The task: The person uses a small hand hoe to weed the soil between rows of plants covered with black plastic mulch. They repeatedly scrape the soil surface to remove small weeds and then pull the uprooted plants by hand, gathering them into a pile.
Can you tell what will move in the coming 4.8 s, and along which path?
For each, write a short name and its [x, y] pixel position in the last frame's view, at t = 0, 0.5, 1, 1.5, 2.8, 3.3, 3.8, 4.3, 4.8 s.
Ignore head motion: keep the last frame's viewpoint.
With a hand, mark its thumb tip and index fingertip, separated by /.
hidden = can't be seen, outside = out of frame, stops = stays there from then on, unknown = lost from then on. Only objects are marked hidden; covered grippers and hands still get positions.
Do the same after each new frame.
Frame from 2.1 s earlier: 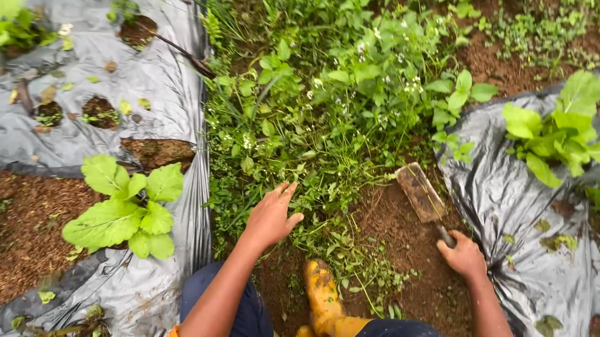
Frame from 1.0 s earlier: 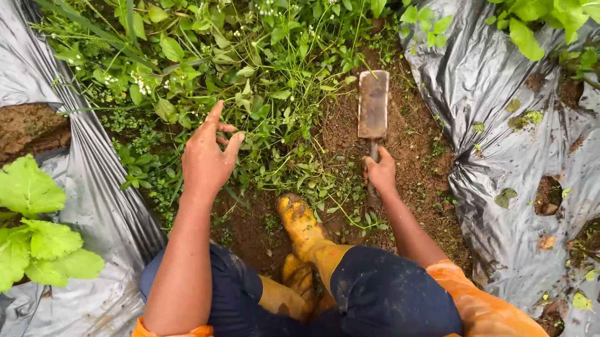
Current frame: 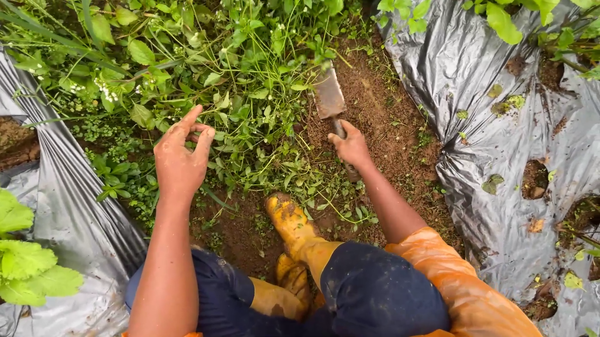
small hand hoe with a flat rectangular blade: [330, 99] [361, 89] [375, 85] [368, 79] [386, 55] [360, 56] [338, 89] [356, 93] [371, 110]
left hand: [207, 131]/[199, 108] [202, 130]/[199, 113] [202, 131]/[198, 115] [206, 134]/[202, 120] [201, 131]/[201, 118] [201, 130]/[201, 118] [202, 129]/[203, 118] [201, 129]/[198, 116] [205, 132]/[203, 119]
right hand: [331, 135]/[335, 125] [347, 132]/[351, 124] [363, 128]/[364, 124] [356, 120]/[361, 111] [361, 102]/[374, 89] [351, 107]/[360, 89] [337, 130]/[345, 115] [355, 144]/[360, 127] [373, 161]/[375, 145]

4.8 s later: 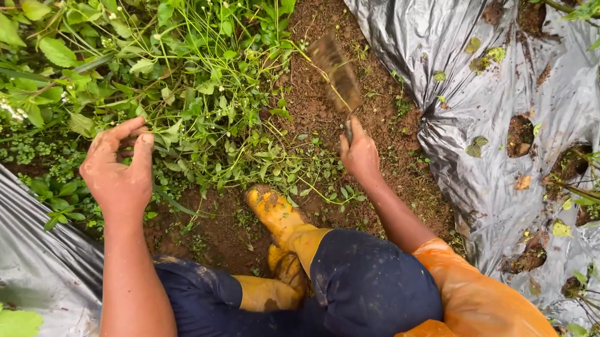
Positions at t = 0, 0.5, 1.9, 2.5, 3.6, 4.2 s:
small hand hoe with a flat rectangular blade: [338, 82] [362, 77] [294, 86] [284, 88] [352, 88] [299, 65]
long thin weed stem with white flowers: hidden hidden [154, 125] [144, 129] [119, 141] [109, 141]
left hand: [145, 136]/[139, 122] [144, 134]/[141, 121] [98, 132]/[110, 125] [86, 138]/[97, 133] [53, 154]/[60, 147] [42, 156]/[48, 150]
right hand: [347, 139]/[347, 120] [358, 135]/[360, 119] [313, 128]/[306, 111] [295, 130]/[291, 115] [371, 144]/[370, 140] [317, 118]/[311, 109]

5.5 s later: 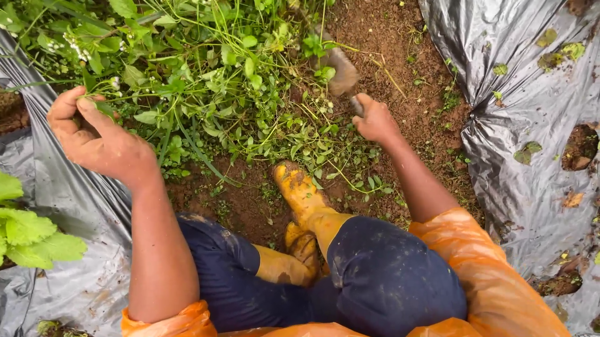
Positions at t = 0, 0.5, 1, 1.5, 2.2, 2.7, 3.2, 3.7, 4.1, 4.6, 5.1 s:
small hand hoe with a flat rectangular blade: [341, 75] [356, 101] [350, 126] [349, 125] [351, 125] [351, 125] [406, 84] [436, 96] [445, 122] [402, 85] [377, 69]
long thin weed stem with white flowers: [139, 94] [149, 90] [148, 95] [155, 94] [158, 93] [158, 93] [170, 98] [173, 120] [176, 133] [178, 129] [176, 121]
left hand: [80, 102]/[82, 94] [97, 101]/[98, 92] [100, 99]/[105, 93] [105, 102]/[102, 94] [107, 102]/[108, 97] [108, 103]/[107, 96] [116, 104]/[115, 96] unknown
right hand: [358, 120]/[355, 112] [371, 157]/[365, 149] [373, 175]/[369, 171] [369, 175]/[370, 171] [371, 176]/[369, 171] [371, 175]/[371, 171] [404, 138]/[406, 141] [424, 141]/[436, 133] [426, 168]/[432, 162] [404, 130]/[408, 132] [401, 112]/[402, 114]

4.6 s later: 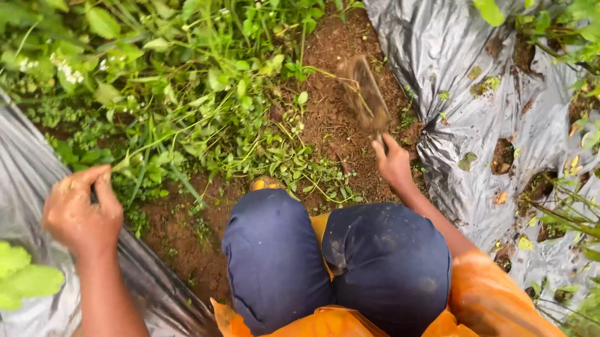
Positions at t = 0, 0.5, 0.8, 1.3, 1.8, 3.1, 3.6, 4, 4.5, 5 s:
small hand hoe with a flat rectangular blade: [369, 103] [351, 89] [372, 67] [326, 44] [310, 79] [311, 77] [389, 27] outside [73, 235] [154, 222]
long thin weed stem with white flowers: [159, 142] [159, 135] [163, 128] [163, 132] [165, 131] [217, 162] hidden hidden hidden hidden
left hand: [96, 166]/[103, 166] [94, 161]/[101, 160] [96, 164]/[104, 161] [94, 168]/[99, 166] [102, 156]/[104, 160] [198, 223]/[193, 229] [154, 266]/[161, 262] [92, 287]/[66, 292] [101, 279]/[66, 283] [92, 290]/[66, 295]
right hand: [373, 142]/[375, 144] [372, 126]/[372, 128] [405, 97]/[411, 86] [348, 77]/[349, 70] [332, 99]/[334, 96] [335, 90]/[336, 85] [448, 52]/[441, 39] outside [131, 250]/[145, 284] [175, 234]/[189, 249]

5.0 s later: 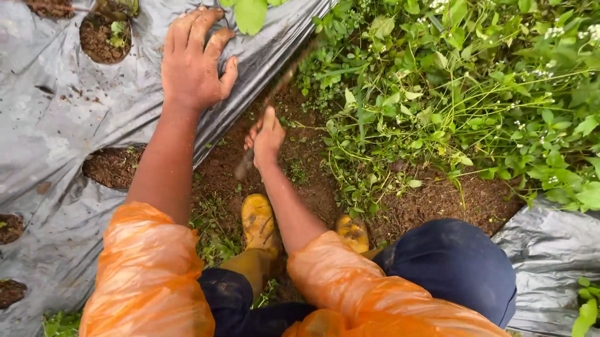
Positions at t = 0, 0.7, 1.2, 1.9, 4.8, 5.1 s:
small hand hoe with a flat rectangular blade: [279, 89] [290, 89] [313, 98] [285, 85] [301, 102] [305, 121]
right hand: [271, 111]/[259, 127] [280, 111]/[270, 129] [308, 114]/[296, 128] [278, 122]/[269, 133] [296, 122]/[285, 137] [299, 138]/[286, 150]

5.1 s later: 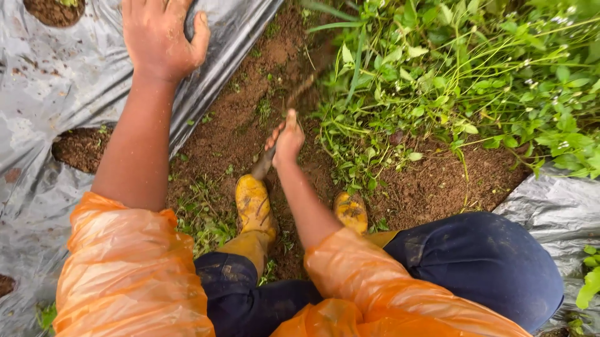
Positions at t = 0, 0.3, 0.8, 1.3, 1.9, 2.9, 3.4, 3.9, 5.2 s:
small hand hoe with a flat rectangular blade: [298, 94] [287, 77] [305, 59] [320, 59] [321, 54] [327, 96] [320, 43] [331, 95] [575, 84]
right hand: [292, 112]/[279, 127] [282, 101]/[275, 120] [292, 89]/[286, 104] [305, 83]/[304, 89] [307, 79]/[309, 79] [311, 104]/[315, 107] [295, 83]/[295, 80] [314, 103]/[316, 101] [559, 29]/[541, 51]

